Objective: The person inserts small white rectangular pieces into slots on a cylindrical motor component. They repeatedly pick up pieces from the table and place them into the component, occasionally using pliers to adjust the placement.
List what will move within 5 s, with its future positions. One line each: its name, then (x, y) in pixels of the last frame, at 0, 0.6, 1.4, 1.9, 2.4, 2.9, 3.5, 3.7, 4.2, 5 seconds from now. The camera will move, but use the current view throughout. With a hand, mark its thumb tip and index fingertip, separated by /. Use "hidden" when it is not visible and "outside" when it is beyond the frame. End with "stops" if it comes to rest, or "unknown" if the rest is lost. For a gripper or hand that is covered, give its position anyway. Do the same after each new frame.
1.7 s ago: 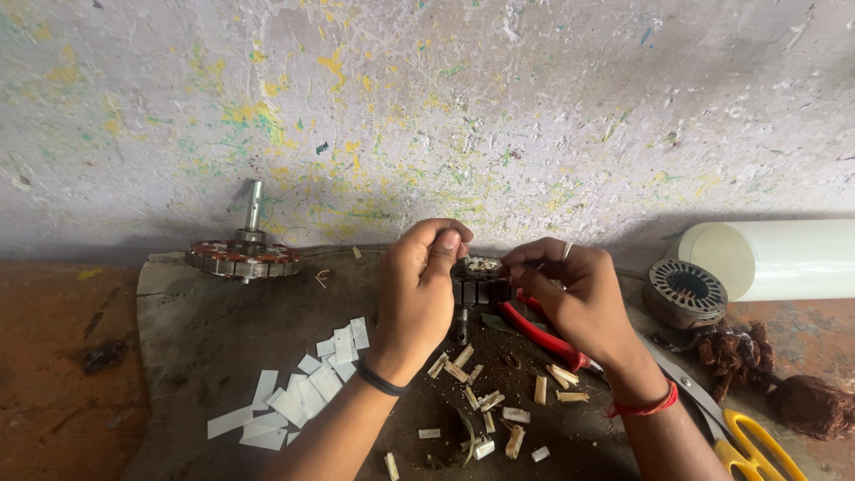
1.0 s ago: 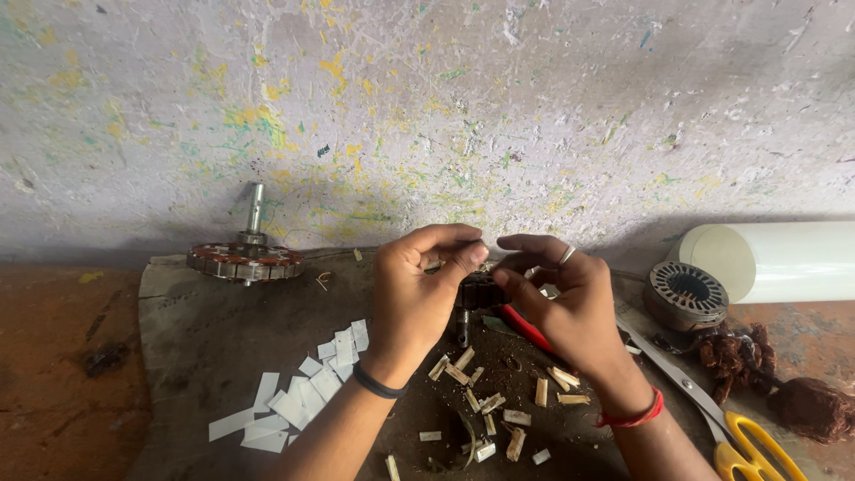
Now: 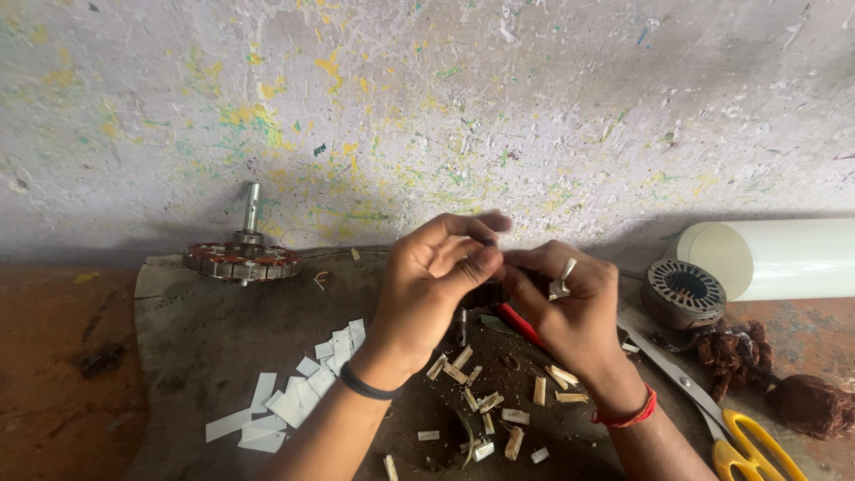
small bunch of thin dark copper wire: hidden hidden (482, 247) (475, 237) (468, 226) (458, 223) (429, 212) (409, 208) (412, 240) (446, 268)
left hand: (499, 259)/(494, 246) (513, 286)/(516, 276) (491, 257)/(483, 246) (507, 280)/(508, 264) (469, 236)/(466, 235) (457, 233)/(453, 229) (427, 213)/(424, 218) (411, 213)/(402, 218) (412, 246)/(397, 246) (450, 284)/(429, 280)
right hand: (508, 272)/(505, 258) (541, 250)/(547, 247) (506, 279)/(507, 271) (519, 259)/(525, 250) (495, 285)/(492, 271) (503, 320)/(491, 314) (490, 298)/(481, 300) (481, 330)/(471, 321) (490, 305)/(476, 270) (467, 319)/(453, 300)

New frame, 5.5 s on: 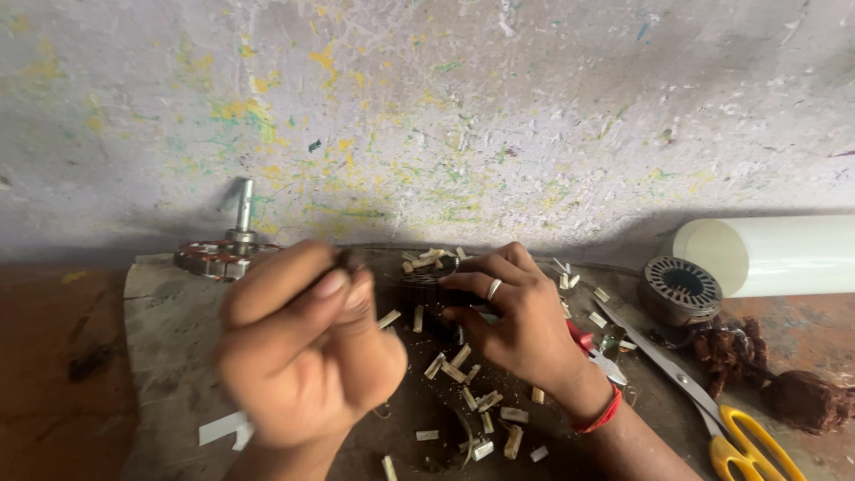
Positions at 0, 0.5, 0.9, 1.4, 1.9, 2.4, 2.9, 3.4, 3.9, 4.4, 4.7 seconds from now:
black slotted motor stator with shaft: (449, 287) (452, 289) (469, 293) (469, 293) (469, 293) (469, 293) (469, 293) (482, 295) (461, 278) (456, 280) (459, 287)
small bunch of thin dark copper wire: (349, 261) (442, 274) (404, 224) (385, 223) hidden hidden hidden hidden hidden hidden hidden
left hand: (374, 273)/(354, 272) (441, 300)/(416, 295) (401, 234)/(396, 235) (373, 229)/(369, 233) (446, 273)/(466, 270) (401, 279)/(409, 304) (427, 275)/(418, 282) (469, 315)/(466, 275) (438, 295)/(435, 264) (436, 295)/(433, 268) (440, 311)/(435, 283)
right hand: (457, 313)/(452, 281) (463, 278)/(462, 267) (503, 252)/(501, 259) (486, 324)/(486, 329) (528, 257)/(529, 265) (508, 292)/(509, 293) (511, 261)/(506, 269) (522, 321)/(510, 275) (497, 290)/(496, 260) (493, 296)/(493, 263) (496, 305)/(496, 272)

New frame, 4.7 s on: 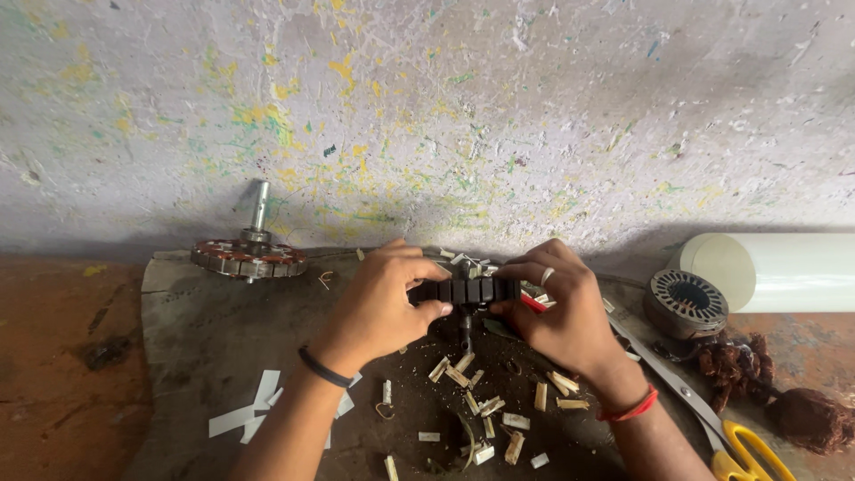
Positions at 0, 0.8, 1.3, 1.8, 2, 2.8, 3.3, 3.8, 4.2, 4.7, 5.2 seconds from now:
black slotted motor stator with shaft: (465, 290) (475, 306) stops
left hand: (446, 313)/(442, 285) (455, 288)/(449, 291) (415, 264)/(462, 283) (399, 240)/(423, 270) (402, 234)/(424, 262) (463, 283)/(468, 293) (470, 316)/(473, 297) (473, 315)/(472, 295) (468, 314)/(468, 293) (462, 311)/(467, 295) (457, 310)/(473, 293)
right hand: (500, 309)/(501, 277) (570, 263)/(559, 252) (475, 322)/(472, 302) (496, 290)/(495, 289) (495, 280)/(492, 276) (511, 264)/(510, 264) (511, 264)/(507, 266) (500, 295)/(496, 302) (509, 318)/(511, 329) (512, 286)/(510, 293) (505, 313)/(504, 321)

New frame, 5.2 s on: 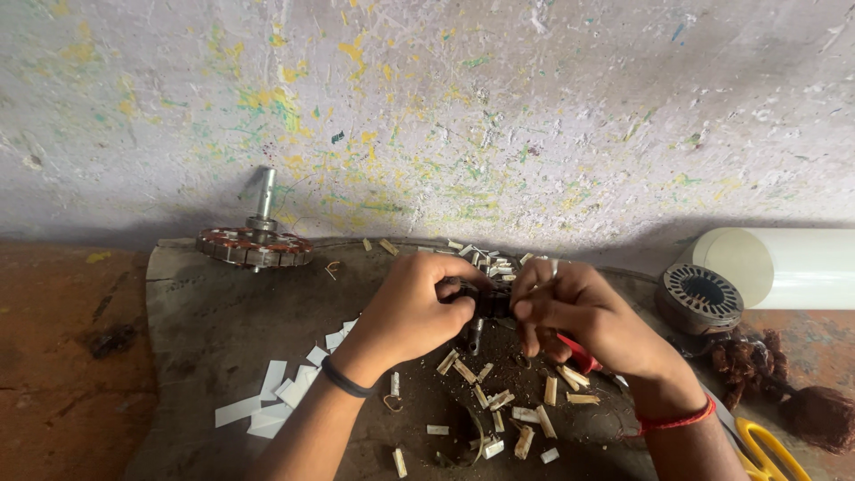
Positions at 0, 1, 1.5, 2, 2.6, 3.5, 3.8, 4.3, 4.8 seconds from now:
left hand: (468, 302)/(484, 285) (314, 187)/(323, 224) (370, 199)/(380, 234) (401, 212)/(410, 240) (469, 264)/(471, 281) (488, 291)/(486, 322) (465, 276)/(464, 306) (408, 224)/(411, 259) (401, 241)/(371, 279)
right hand: (518, 306)/(517, 315) (497, 306)/(491, 279) (502, 270)/(504, 267) (539, 252)/(535, 258) (505, 314)/(502, 319) (505, 326)/(497, 324) (496, 372)/(465, 341) (501, 303)/(485, 272) (479, 338)/(469, 321)

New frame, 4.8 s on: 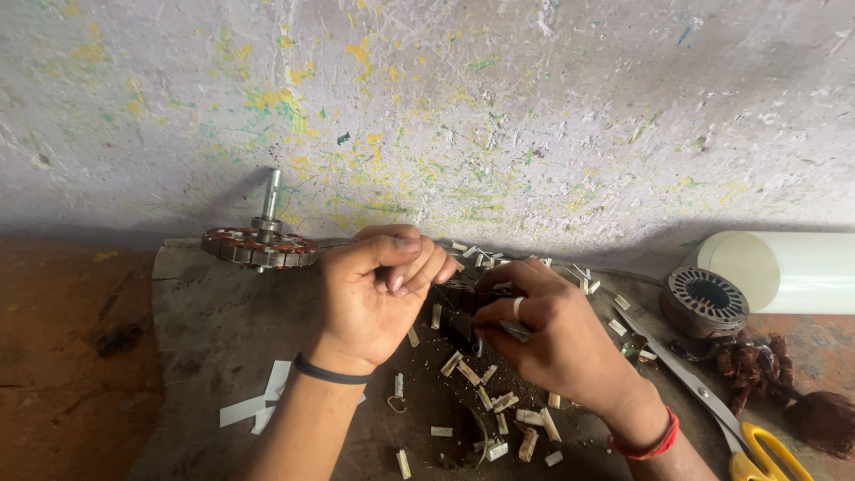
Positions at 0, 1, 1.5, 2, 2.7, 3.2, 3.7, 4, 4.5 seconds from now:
left hand: (409, 242)/(380, 279) (314, 191)/(303, 234) (375, 214)/(364, 262) (296, 191)/(306, 224) (294, 298)/(332, 304) (409, 234)/(397, 278) (425, 216)/(412, 267) (400, 204)/(410, 254) (491, 314)/(474, 351)
right hand: (485, 339)/(475, 323) (485, 324)/(481, 282) (527, 264)/(520, 268) (487, 374)/(460, 332) (465, 322)/(471, 273) (473, 339)/(455, 322) (455, 345)/(444, 322) (473, 333)/(460, 312) (492, 301)/(495, 284)

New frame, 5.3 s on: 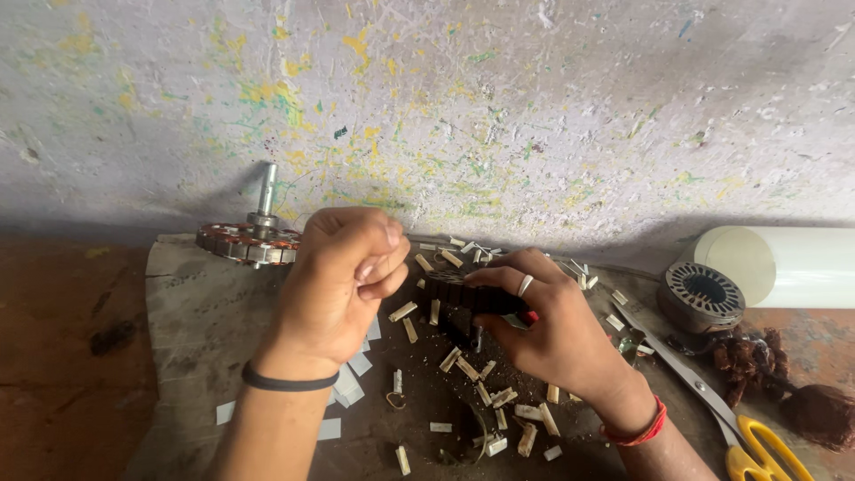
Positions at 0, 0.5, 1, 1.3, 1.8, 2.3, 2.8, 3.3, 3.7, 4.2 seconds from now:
left hand: (402, 239)/(360, 272) (414, 234)/(381, 271) (321, 200)/(306, 254) (295, 224)/(290, 286) (321, 183)/(311, 236) (389, 199)/(385, 236) (434, 228)/(441, 272) (455, 257)/(463, 285) (463, 244)/(472, 276) (442, 234)/(466, 264)
right hand: (487, 322)/(475, 283) (510, 287)/(512, 280) (473, 330)/(463, 312) (505, 281)/(502, 272) (527, 282)/(527, 283) (501, 346)/(501, 346) (502, 297)/(495, 265) (481, 308)/(492, 278) (495, 290)/(499, 284) (469, 337)/(454, 304)

